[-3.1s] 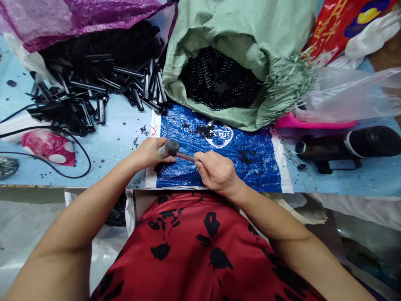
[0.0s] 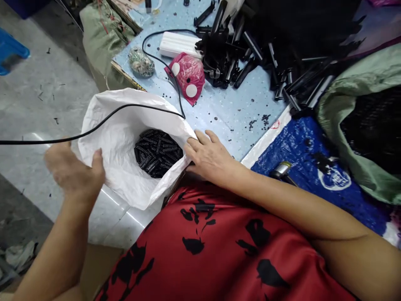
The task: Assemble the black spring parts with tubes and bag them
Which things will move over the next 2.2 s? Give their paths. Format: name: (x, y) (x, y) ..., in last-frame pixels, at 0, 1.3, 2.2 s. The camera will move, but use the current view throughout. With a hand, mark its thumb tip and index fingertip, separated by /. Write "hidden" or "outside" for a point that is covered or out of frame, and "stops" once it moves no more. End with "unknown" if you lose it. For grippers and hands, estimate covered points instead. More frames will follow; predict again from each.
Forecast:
white woven bag: (136, 147) (184, 144) hidden
green woven sack: (367, 125) (367, 125) outside
right hand: (186, 162)/(186, 151) (373, 181)/(371, 162) outside

